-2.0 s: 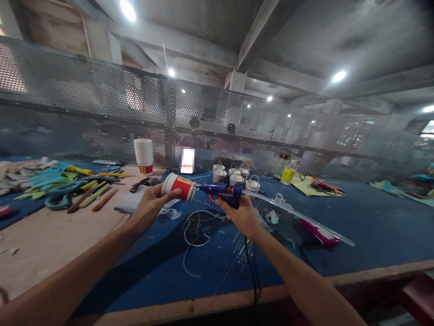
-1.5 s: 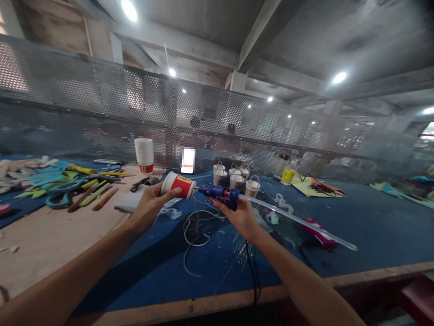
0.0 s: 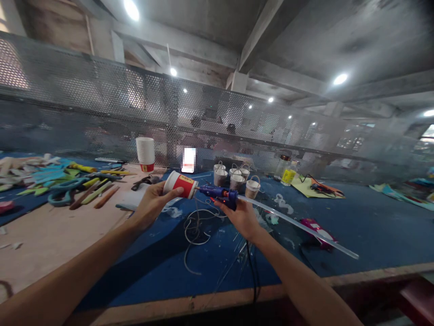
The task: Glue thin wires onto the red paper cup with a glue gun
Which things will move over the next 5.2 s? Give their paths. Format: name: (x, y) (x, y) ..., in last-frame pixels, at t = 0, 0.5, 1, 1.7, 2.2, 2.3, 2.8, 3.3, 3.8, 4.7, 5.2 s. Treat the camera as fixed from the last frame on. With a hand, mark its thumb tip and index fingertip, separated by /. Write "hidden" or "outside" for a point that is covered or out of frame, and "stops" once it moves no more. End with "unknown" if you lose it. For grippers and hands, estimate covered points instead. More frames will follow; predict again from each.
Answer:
red and white paper cup: (180, 186) (181, 186) (181, 186) (182, 187) (182, 186) (183, 187) (180, 183) (182, 188) (187, 191) (190, 197) (191, 198)
blue hot glue gun: (221, 195) (221, 195) (222, 195) (223, 193) (223, 192) (224, 191) (230, 185) (226, 194) (224, 196) hidden hidden
left hand: (185, 189)/(184, 187) (184, 189)/(184, 187) (185, 192)/(185, 188) (187, 192)/(186, 189) (187, 193)/(187, 190) (186, 193)/(186, 189) (184, 192)/(183, 183) (186, 190)/(186, 185) (189, 194)/(190, 193) (194, 203)/(194, 200) (194, 202)/(195, 200)
right hand: (216, 203)/(216, 196) (216, 203)/(216, 195) (217, 201)/(218, 192) (217, 200)/(219, 194) (219, 199)/(220, 194) (219, 198)/(221, 195) (228, 189)/(229, 193) (226, 197)/(234, 206) (226, 195)/(228, 196) (209, 195)/(208, 197) (211, 193)/(211, 196)

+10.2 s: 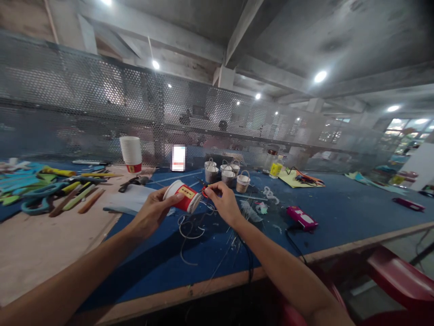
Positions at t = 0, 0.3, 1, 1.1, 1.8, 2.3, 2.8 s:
left hand: (185, 194)/(188, 190) (185, 194)/(187, 190) (184, 193)/(187, 190) (184, 193)/(187, 189) (187, 195)/(190, 195) (190, 200)/(190, 201) (189, 200)/(188, 202)
right hand: (206, 189)/(207, 191) (206, 189)/(207, 192) (202, 194)/(202, 197) stops

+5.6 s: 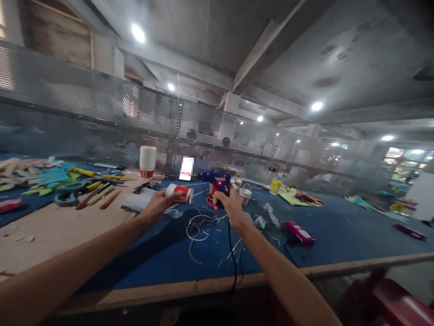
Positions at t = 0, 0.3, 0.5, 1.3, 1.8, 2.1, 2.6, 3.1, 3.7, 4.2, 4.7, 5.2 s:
blue hot glue gun: (218, 183) (211, 187) (217, 194) (212, 208) (210, 210) stops
left hand: (187, 192)/(185, 193) (184, 196)/(183, 198) (185, 196)/(183, 198) (185, 199)/(184, 197) (185, 198)/(184, 197) (185, 199)/(184, 197) (183, 198)/(183, 198) (183, 199)/(180, 198) stops
right hand: (216, 192)/(217, 189) (210, 197)/(207, 196) (213, 203)/(209, 203) (209, 214)/(210, 215) (208, 217)/(210, 217) (208, 218)/(210, 217) (208, 217)/(210, 217) (207, 218)/(210, 215) (208, 217)/(211, 214) (208, 218)/(210, 217) stops

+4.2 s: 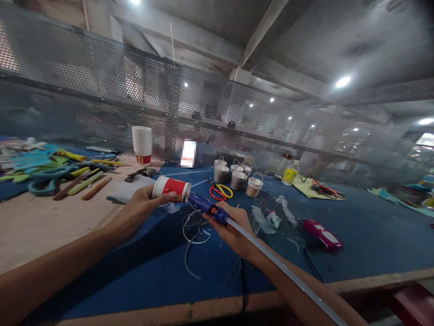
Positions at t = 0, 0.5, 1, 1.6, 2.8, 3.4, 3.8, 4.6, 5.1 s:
right hand: (207, 219)/(211, 217) (207, 220)/(211, 217) (207, 220)/(213, 219) (208, 219)/(214, 219) (210, 216)/(215, 216) (209, 216)/(214, 217) (209, 217)/(213, 216) (211, 214)/(216, 216) (211, 210)/(215, 210)

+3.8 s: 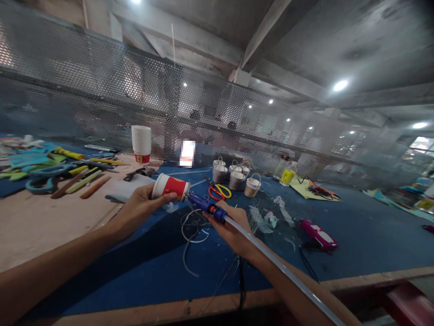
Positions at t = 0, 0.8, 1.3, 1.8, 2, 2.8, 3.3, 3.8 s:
blue hot glue gun: (209, 208) (211, 204) (213, 202) (221, 192) (234, 182) (227, 191) (221, 190) (219, 191)
right hand: (208, 216)/(212, 215) (210, 213)/(214, 215) (210, 210)/(214, 209) (214, 199)/(217, 207) (227, 187)/(231, 191) (222, 191)/(228, 200) (217, 188)/(224, 198) (218, 190)/(225, 199)

